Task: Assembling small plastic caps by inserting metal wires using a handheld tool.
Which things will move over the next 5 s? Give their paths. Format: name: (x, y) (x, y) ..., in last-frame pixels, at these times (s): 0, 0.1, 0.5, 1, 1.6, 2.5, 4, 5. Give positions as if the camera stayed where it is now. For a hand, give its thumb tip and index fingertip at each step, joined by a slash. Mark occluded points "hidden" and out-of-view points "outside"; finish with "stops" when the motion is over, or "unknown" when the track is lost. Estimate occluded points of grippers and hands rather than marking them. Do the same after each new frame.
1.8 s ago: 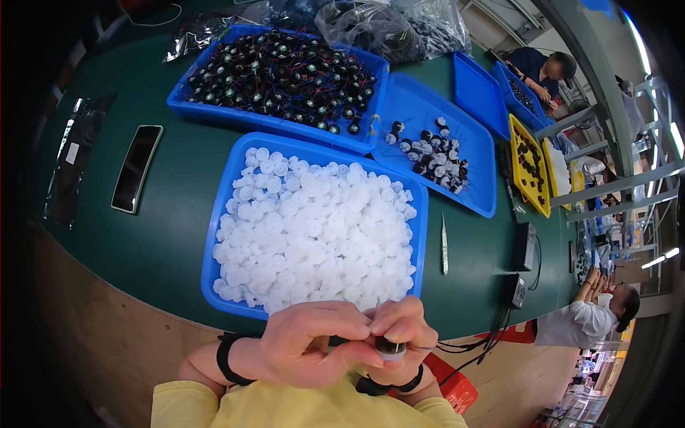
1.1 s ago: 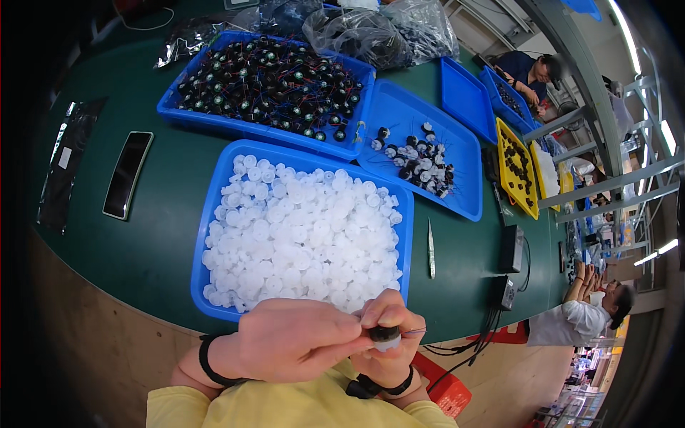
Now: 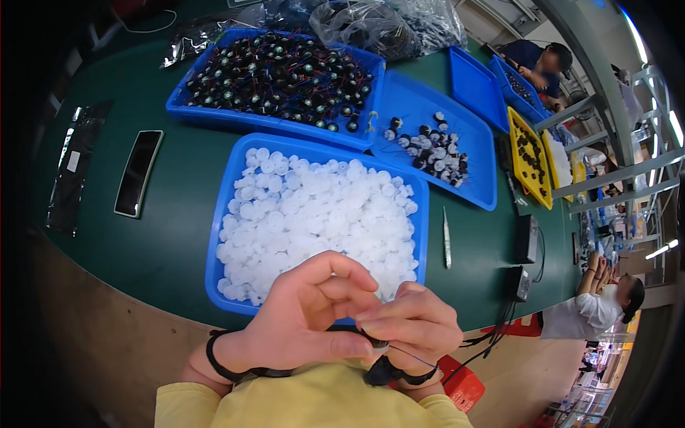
black wired module with white cap: (376, 339) (373, 339) (365, 329) (373, 328) hidden hidden hidden hidden
translucent white plastic cap: hidden hidden hidden hidden hidden (260, 212) (365, 293) (331, 275)
left hand: (366, 355)/(369, 284) (359, 346)/(368, 286) (370, 339)/(365, 281) (358, 323)/(365, 275) (268, 193)/(277, 179) (269, 215)/(274, 216) (369, 305)/(359, 316) (333, 276)/(349, 268)
right hand: (360, 346)/(365, 321) (352, 346)/(361, 318) (361, 333)/(362, 305) (357, 336)/(367, 302) (451, 170)/(457, 158) (362, 115)/(367, 107) (380, 314)/(385, 300) (396, 327)/(401, 323)

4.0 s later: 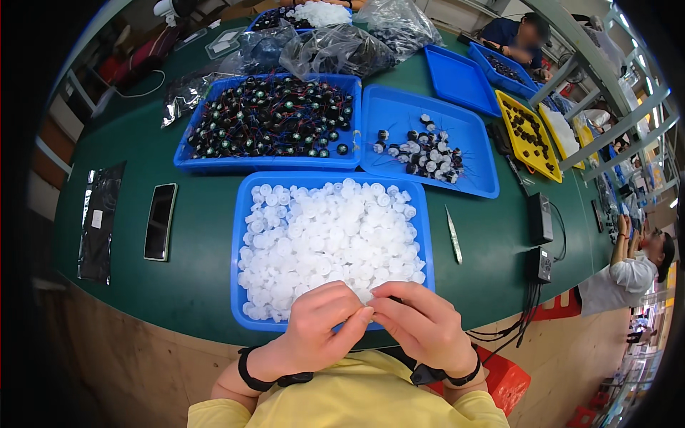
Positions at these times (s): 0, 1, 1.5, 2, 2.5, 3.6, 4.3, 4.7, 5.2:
translucent white plastic cap: (363, 296) (332, 285) (345, 285) (336, 297) (335, 301) stops
black round module with wires: hidden (423, 325) (408, 309) (406, 339) (392, 337) hidden hidden hidden (384, 322)
left hand: (368, 307)/(360, 318) (334, 285)/(348, 277) (336, 288)/(354, 267) (316, 294)/(355, 283) (316, 298)/(353, 286) (320, 301)/(342, 292) (320, 301)/(345, 293) (326, 304)/(345, 293) (326, 302)/(340, 289)
right hand: (382, 315)/(379, 300) (395, 324)/(397, 319) (381, 301)/(382, 300) (379, 317)/(382, 311) (376, 317)/(378, 313) (378, 324)/(373, 311) (374, 318)/(363, 303) (372, 318)/(366, 304) (367, 313)/(364, 297)

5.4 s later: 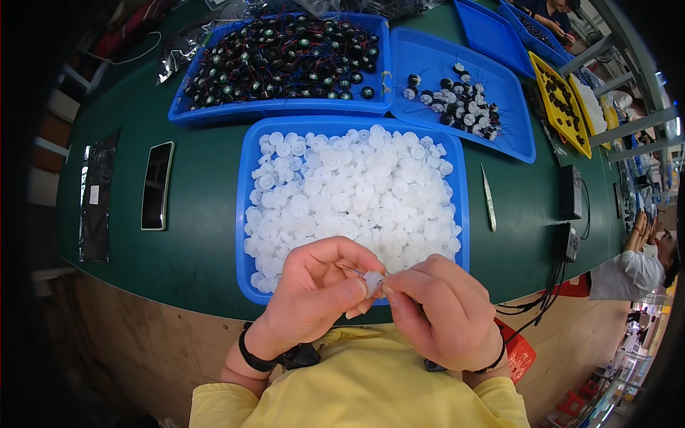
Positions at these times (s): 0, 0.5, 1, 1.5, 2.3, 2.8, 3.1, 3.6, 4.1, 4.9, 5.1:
translucent white plastic cap: (371, 282) (365, 277) (367, 276) (372, 280) (371, 279) (394, 287) (408, 291) (398, 298) stops
black round module with wires: hidden hidden hidden hidden (398, 275) (375, 260) (386, 287) (384, 293) (385, 298) (385, 289) (387, 288)
left hand: (358, 283)/(375, 265) (349, 279)/(369, 257) (353, 275)/(373, 257) (359, 281)/(372, 259) (374, 292)/(371, 255) (380, 282)/(381, 264) (385, 295)/(384, 249) (385, 308)/(393, 276) (388, 320)/(397, 278) (385, 309)/(387, 273) (381, 305)/(390, 269)
right hand: (401, 287)/(397, 276) (401, 291)/(404, 275) (398, 287)/(397, 274) (401, 293)/(395, 270) (398, 282)/(398, 255) (403, 263)/(412, 263) (416, 264)/(423, 265) (400, 296)/(408, 280) (401, 296)/(415, 283) (399, 290)/(408, 280) (397, 288)/(410, 276)

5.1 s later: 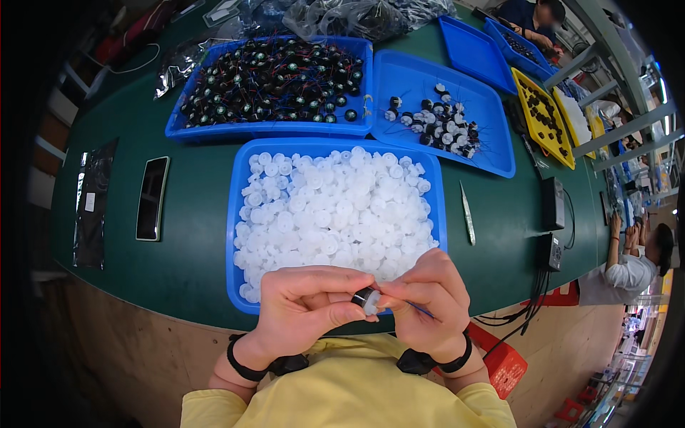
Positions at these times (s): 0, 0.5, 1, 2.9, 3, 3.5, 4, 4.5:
translucent white plastic cap: (372, 303) (373, 325) (380, 314) (378, 327) (380, 329) (380, 335) (385, 307) (472, 201)
black round module with wires: (363, 296) (367, 317) (375, 306) (376, 317) (375, 320) (379, 326) (384, 294) (473, 192)
left hand: (358, 312)/(366, 280) (362, 334)/(367, 261) (360, 310)/(338, 284) (368, 322)/(370, 267) (367, 321)/(370, 267) (366, 316)/(377, 275) (370, 297)/(381, 268) (314, 255)/(312, 238)
right hand: (373, 297)/(384, 286) (368, 344)/(358, 309) (361, 322)/(356, 289) (372, 325)/(369, 296) (374, 321)/(370, 296) (385, 323)/(373, 297) (354, 324)/(373, 274) (462, 197)/(465, 191)

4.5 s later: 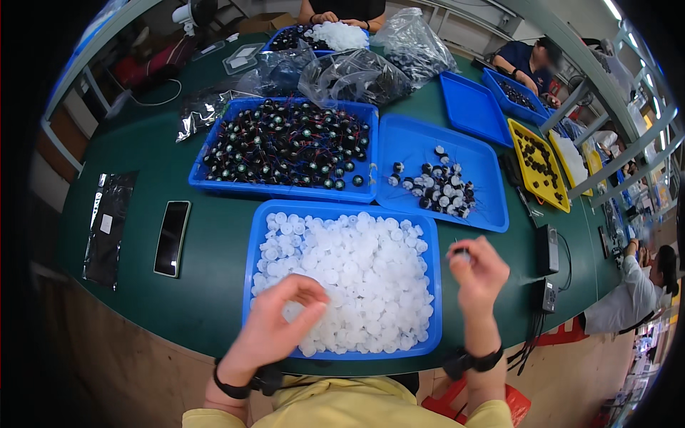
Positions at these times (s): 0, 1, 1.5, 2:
translucent white plastic cap: hidden (276, 226) (323, 293) hidden
black round module with wires: (358, 181) (363, 238) (366, 277) (396, 348)
left hand: (322, 307)/(320, 293) (276, 231)/(279, 224) (335, 290)/(341, 312) (382, 336)/(376, 358)
right hand: (451, 256)/(454, 250) (357, 180)/(356, 175) (370, 284)/(364, 275) (378, 370)/(384, 329)

